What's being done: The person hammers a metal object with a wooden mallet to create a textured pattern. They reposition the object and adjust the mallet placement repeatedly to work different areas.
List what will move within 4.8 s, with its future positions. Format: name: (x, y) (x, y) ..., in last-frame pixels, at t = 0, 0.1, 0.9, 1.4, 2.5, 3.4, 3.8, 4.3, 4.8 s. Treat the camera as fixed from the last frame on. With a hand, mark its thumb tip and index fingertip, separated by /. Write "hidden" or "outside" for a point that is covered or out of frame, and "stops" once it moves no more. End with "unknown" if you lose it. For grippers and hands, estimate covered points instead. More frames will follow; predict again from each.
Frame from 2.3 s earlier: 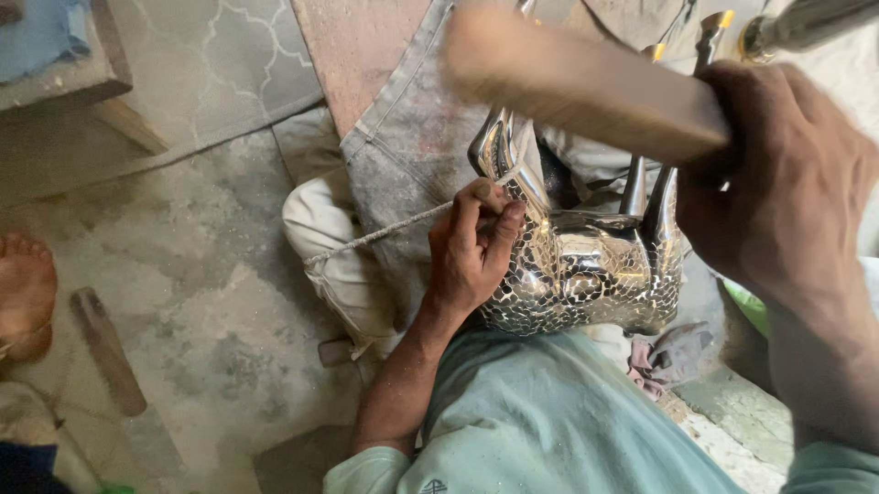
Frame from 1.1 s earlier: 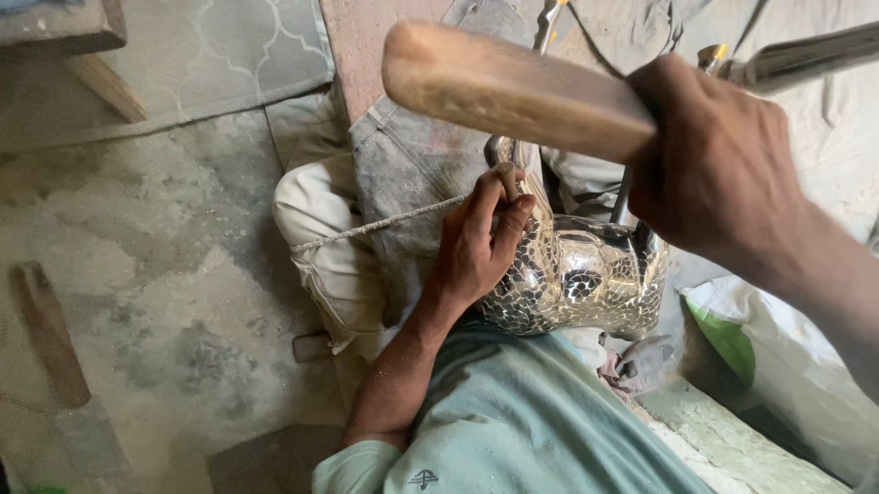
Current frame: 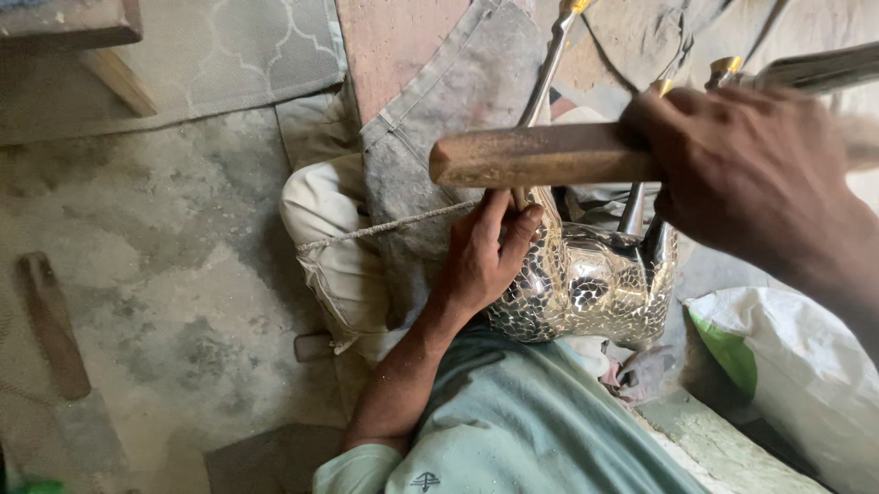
wooden mallet stick: (632, 152) (589, 121) (573, 108) (600, 125) (599, 119) (780, 147) (755, 243) (776, 283) (764, 279)
small engraving chisel: (521, 199) (519, 190) (515, 189) (512, 188) (510, 183) (453, 231) (410, 312) (535, 400) (538, 354)
engraved metal deer figure: (584, 280) (584, 280) (584, 280) (584, 280) (584, 280) (584, 280) (592, 284) (606, 296) (609, 290)
left hand: (536, 209)/(527, 178) (536, 210)/(530, 179) (531, 209)/(522, 184) (528, 207)/(521, 185) (528, 206)/(521, 184) (467, 230)/(454, 213) (418, 310)/(404, 298) (556, 405)/(545, 381) outside
right hand: (669, 144)/(656, 120) (669, 139)/(653, 116) (657, 127)/(642, 109) (657, 127)/(650, 111) (645, 117)/(638, 108) (745, 200)/(770, 158) (710, 251)/(701, 247) (733, 281)/(722, 274) (730, 275)/(719, 267)

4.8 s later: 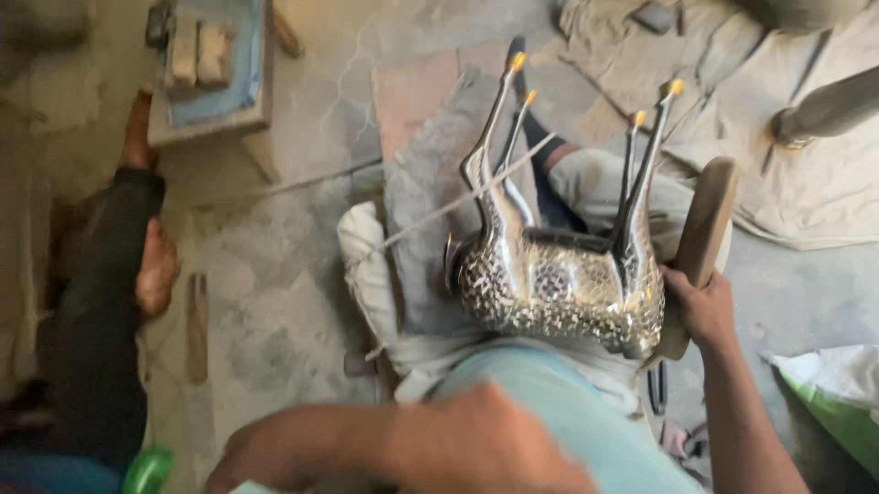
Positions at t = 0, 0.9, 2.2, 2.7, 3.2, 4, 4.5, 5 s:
wooden mallet stick: (698, 254) (695, 234) (637, 164) (640, 124) (605, 81) (602, 88) (594, 134) (594, 111)
small engraving chisel: (410, 277) (404, 199) (528, 171) (501, 165) (500, 164) (496, 166) (490, 181) (494, 168)
left hand: (549, 486)/(579, 474) (420, 212)/(406, 194) (535, 182)/(535, 158) (518, 174)/(505, 168) (516, 175)/(504, 169) (511, 176)/(502, 167) stops
right hand: (654, 250)/(657, 249) (648, 235)/(653, 232) (675, 171)/(657, 138) (682, 132)/(663, 92) (629, 97)/(607, 46) (630, 114)/(612, 68) (639, 125)/(612, 104) (633, 116)/(617, 89)

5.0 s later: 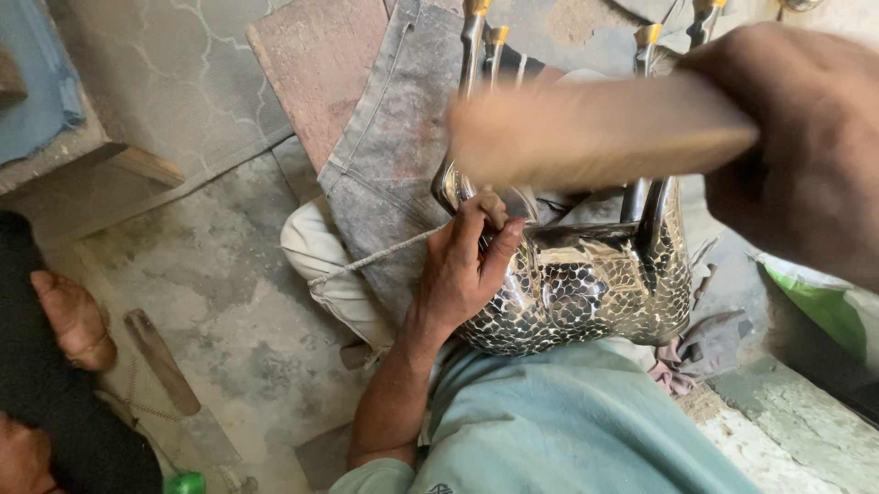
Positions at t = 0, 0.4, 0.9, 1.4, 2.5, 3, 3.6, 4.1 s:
wooden mallet stick: (646, 126) (640, 147) (614, 132) (640, 163) (598, 145) (580, 151) (574, 164) (589, 178)
small engraving chisel: (494, 211) (490, 212) (486, 214) (428, 222) (471, 227) (468, 225) (464, 223) (410, 234)
left hand: (517, 228)/(504, 205) (511, 233)/(497, 203) (511, 230)/(496, 216) (458, 224)/(446, 215) (493, 234)/(464, 194) (492, 231)/(471, 200) (484, 230)/(470, 210) (445, 241)/(430, 224)
right hand: (709, 135)/(689, 98) (698, 163)/(679, 111) (672, 163)/(657, 90) (739, 167)/(693, 107) (669, 141)/(606, 69) (676, 140)/(609, 82) (663, 161)/(594, 109) (693, 181)/(625, 110)

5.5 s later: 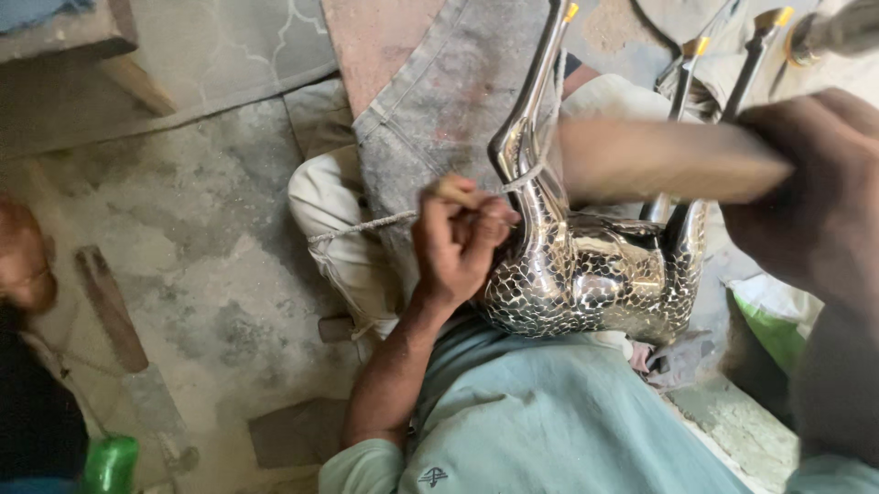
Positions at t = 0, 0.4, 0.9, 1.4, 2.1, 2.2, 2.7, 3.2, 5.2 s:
wooden mallet stick: (700, 161) (760, 187) (718, 129) (629, 53) (605, 268) (596, 313) stops
small engraving chisel: (471, 202) (394, 238) (401, 273) (271, 304) (350, 350) (351, 354) (312, 350) (339, 366) (331, 298)
engraved metal deer figure: (596, 277) (590, 281) (558, 273) (507, 157) (532, 156) stops
small dark brown block: (335, 328) (335, 328) (335, 328) (337, 330) (338, 334) (328, 338) (309, 323) (346, 350) (344, 344)
left hand: (493, 205)/(480, 192) (419, 239)/(400, 223) (417, 262)/(408, 243) (283, 283)/(281, 275) (359, 331)/(307, 318) (358, 329)/(308, 322) (350, 323)/(286, 317) (370, 342)/(314, 338) (329, 273)/(313, 280)
right hand: (724, 176)/(731, 124) (727, 204)/(715, 184) (697, 114)/(725, 83) outside (598, 305)/(617, 269) (594, 311)/(607, 281) (583, 328)/(575, 308) (460, 293)/(441, 268) unknown

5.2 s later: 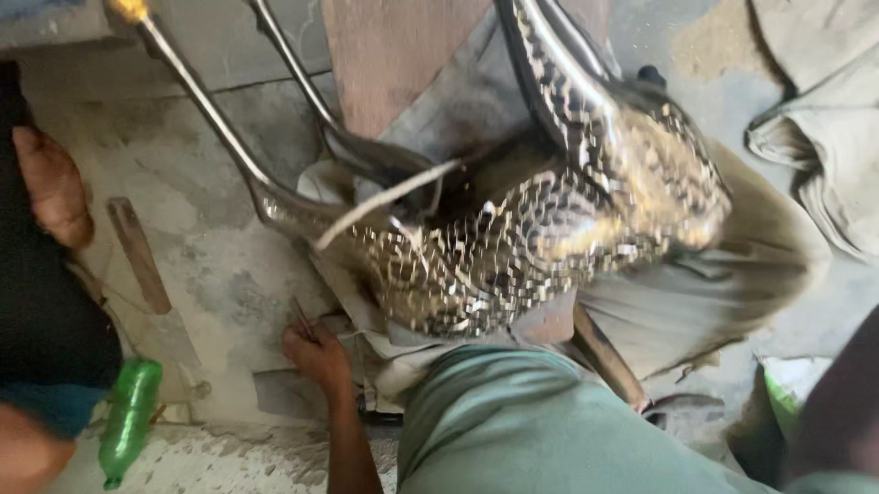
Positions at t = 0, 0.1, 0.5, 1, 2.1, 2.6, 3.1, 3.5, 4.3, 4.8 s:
small engraving chisel: (304, 321) (288, 322) (448, 416) hidden (560, 377) (564, 360) (564, 357) (560, 363) (559, 369) (555, 382)
flat grey sharpening stone: hidden hidden (527, 358) (528, 351) (553, 336) stops
left hand: (305, 296)/(290, 298) (290, 301)/(278, 303) (423, 410)/(432, 405) (543, 443)/(547, 428) (549, 377)/(538, 314) (548, 375)/(536, 311) (545, 374)/(538, 313) (550, 377)/(540, 310) stops

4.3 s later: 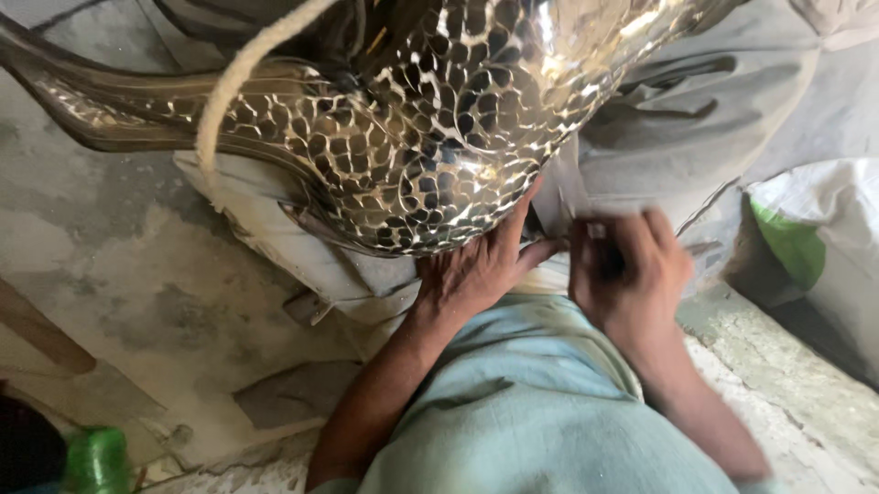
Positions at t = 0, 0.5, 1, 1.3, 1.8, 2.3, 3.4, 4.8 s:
small engraving chisel: (580, 225) (579, 243) (576, 233) (578, 213) (586, 259) (575, 248) (564, 209) (580, 237)
left hand: (567, 243)/(539, 158) (569, 245)/(536, 159) (568, 242)/(539, 158) (570, 242)/(537, 157) (569, 251)/(533, 171) (559, 257)/(543, 186) (553, 240)/(537, 173) (562, 244)/(538, 169)
right hand: (584, 227)/(590, 223) (585, 244)/(588, 232) (581, 236)/(585, 228) (580, 225)/(593, 213) (577, 263)/(579, 233) (575, 259)/(574, 238) (575, 229)/(564, 216) (586, 233)/(578, 217)

